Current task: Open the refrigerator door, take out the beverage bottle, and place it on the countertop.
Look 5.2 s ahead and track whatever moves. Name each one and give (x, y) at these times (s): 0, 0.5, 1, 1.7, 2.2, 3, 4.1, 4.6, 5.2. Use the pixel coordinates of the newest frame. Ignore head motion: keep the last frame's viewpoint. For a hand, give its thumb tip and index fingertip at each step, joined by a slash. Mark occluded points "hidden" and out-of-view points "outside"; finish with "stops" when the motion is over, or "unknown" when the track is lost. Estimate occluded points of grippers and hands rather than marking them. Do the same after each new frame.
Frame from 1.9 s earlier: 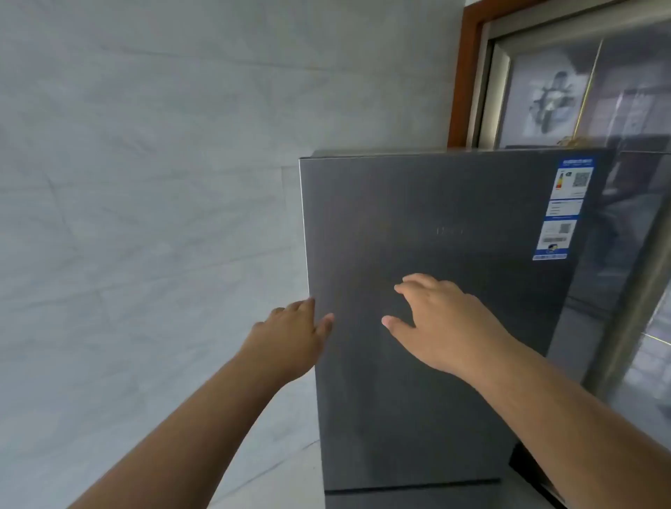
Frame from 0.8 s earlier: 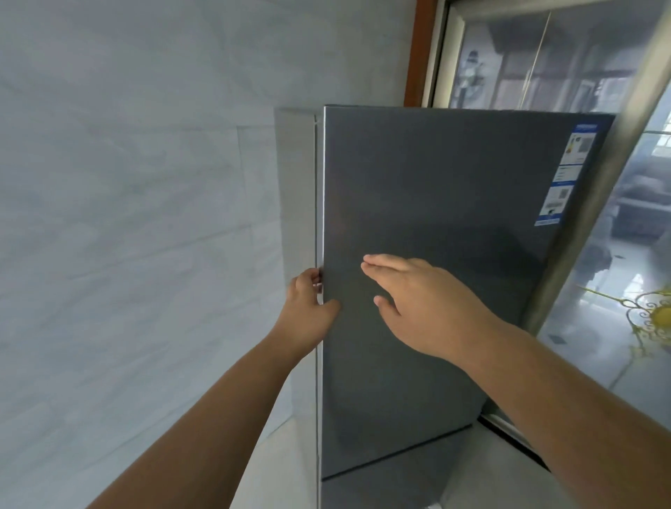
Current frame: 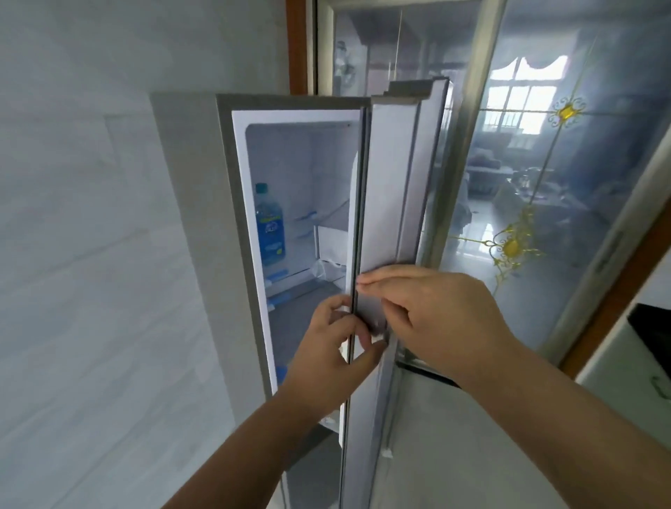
gray upper refrigerator door: (393, 268) (495, 279) (549, 275) (554, 246) (428, 205) stops
blue beverage bottle: (269, 229) (269, 229) (269, 229) (269, 229) (269, 229) (268, 226) (289, 239) (307, 234) (349, 237)
left hand: (380, 347)/(370, 347) (470, 400)/(486, 366) (496, 344)/(499, 305) (537, 297)/(544, 262) (529, 254)/(531, 215) (293, 240)/(269, 220) (307, 233)/(286, 219) (324, 229)/(309, 211) (357, 232)/(342, 214)
right hand: (385, 297)/(356, 291) (429, 298)/(416, 256) (539, 287)/(561, 236) (621, 273)/(637, 238) (524, 243)/(524, 223) (339, 237)/(335, 218) (312, 243)/(306, 218) (322, 243)/(315, 220) (351, 253)/(351, 236)

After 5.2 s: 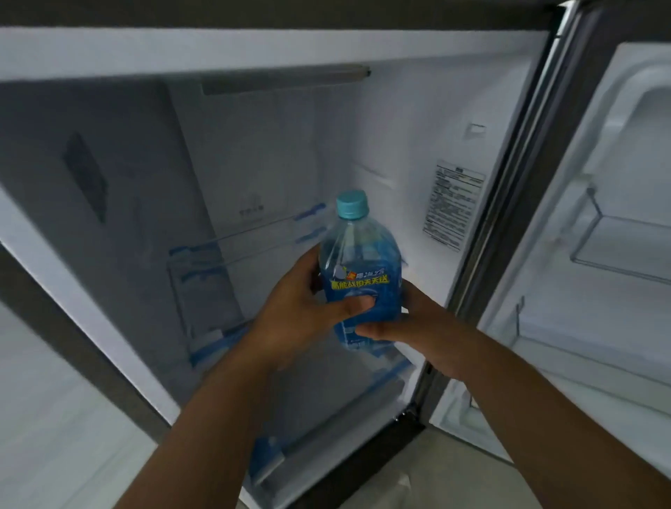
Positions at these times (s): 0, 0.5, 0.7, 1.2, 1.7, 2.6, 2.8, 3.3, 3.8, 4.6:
blue beverage bottle: (361, 275) (602, 459) outside hidden hidden hidden hidden hidden hidden hidden
left hand: (370, 301)/(346, 252) (586, 498)/(579, 401) outside unknown
right hand: (357, 333)/(362, 284) outside/(565, 446) outside unknown

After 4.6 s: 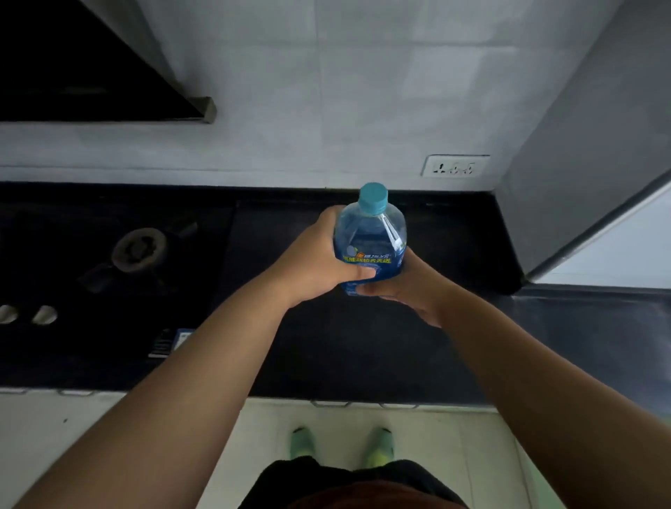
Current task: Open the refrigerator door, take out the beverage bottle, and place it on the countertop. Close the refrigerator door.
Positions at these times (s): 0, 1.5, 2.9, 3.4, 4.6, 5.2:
blue beverage bottle: (370, 244) (367, 303) hidden hidden hidden hidden
left hand: (375, 272)/(361, 214) (345, 316)/(349, 270) unknown
right hand: (358, 298)/(360, 255) (390, 320)/(390, 293) unknown

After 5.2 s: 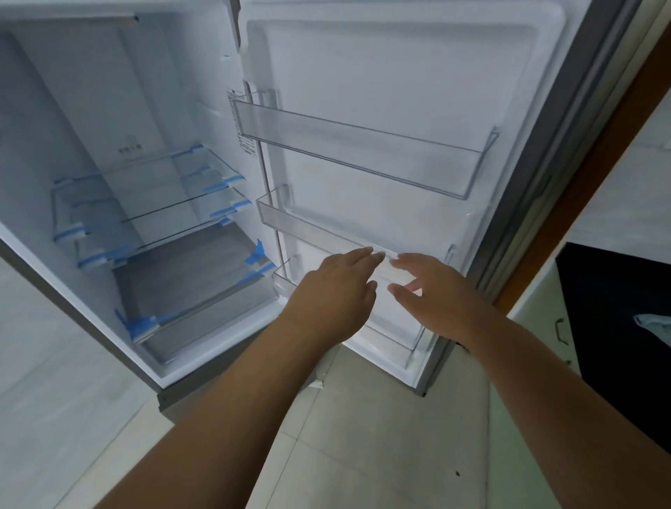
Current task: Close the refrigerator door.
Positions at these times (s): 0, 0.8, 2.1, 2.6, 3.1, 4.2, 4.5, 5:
gray upper refrigerator door: (388, 189) (410, 296) (6, 200) (13, 183) (57, 168) (73, 186) stops
left hand: (373, 278)/(380, 247) (328, 341)/(306, 310) (4, 313)/outside outside outside (160, 307)/(169, 279) (327, 327)/(338, 309) (515, 341)/(523, 331)
right hand: (389, 282)/(390, 256) (404, 289)/(429, 300) (17, 304)/outside outside outside (200, 317)/(226, 299) (376, 356)/(399, 343) (562, 379)/(592, 372)

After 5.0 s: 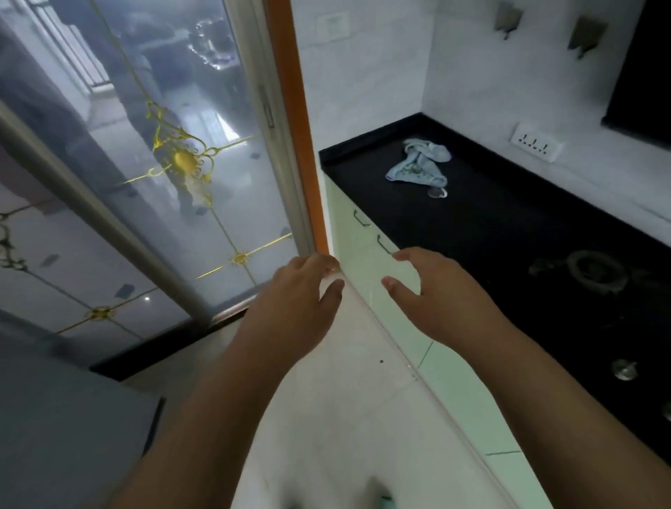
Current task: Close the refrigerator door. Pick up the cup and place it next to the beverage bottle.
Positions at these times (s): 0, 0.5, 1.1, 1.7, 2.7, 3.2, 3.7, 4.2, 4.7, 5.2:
small clear glass cup: (437, 192) (437, 192) (437, 192) (437, 192) (433, 197) (438, 180) (468, 154) (503, 195) (558, 364) outside
left hand: (338, 279)/(336, 263) (381, 197)/(385, 186) (397, 179)/(402, 172) (416, 175)/(420, 167) (417, 171)/(422, 170) (424, 160)/(426, 165) (463, 131)/(470, 147) (506, 168)/(505, 188) (583, 336)/(560, 363) outside
right hand: (385, 277)/(395, 252) (414, 206)/(432, 192) (425, 187)/(442, 182) (434, 180)/(443, 182) (430, 193)/(435, 193) (438, 174)/(439, 175) (459, 145)/(463, 146) (483, 179)/(485, 184) (526, 341)/(520, 350) outside

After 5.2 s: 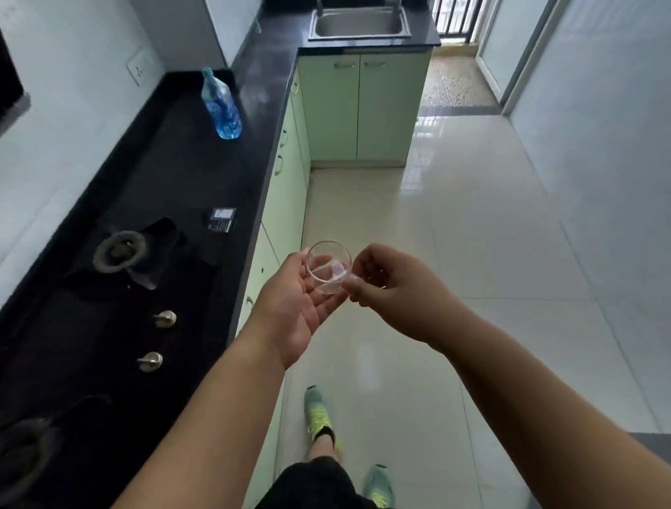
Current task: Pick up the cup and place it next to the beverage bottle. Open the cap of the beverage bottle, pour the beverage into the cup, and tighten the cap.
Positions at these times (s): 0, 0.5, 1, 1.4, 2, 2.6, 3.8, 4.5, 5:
blue beverage bottle: (221, 107) (221, 107) (221, 107) (221, 107) (221, 107) (221, 107) (221, 109) (210, 65) outside
small clear glass cup: (328, 265) (370, 125) (395, 43) (345, 21) (250, 34) (210, 78) (222, 124) (226, 46) (226, 46)
left hand: (306, 255)/(330, 260) (357, 128)/(374, 143) (377, 56)/(389, 67) (329, 43)/(340, 46) (243, 59)/(245, 51) (223, 93)/(204, 93) (231, 137)/(202, 134) (226, 52)/(195, 45) outside
right hand: (346, 278)/(357, 280) (381, 143)/(388, 147) (401, 65)/(406, 65) (353, 41)/(358, 40) (261, 50)/(265, 49) (220, 81)/(215, 85) (232, 97)/(202, 85) (221, 45)/(193, 35) outside

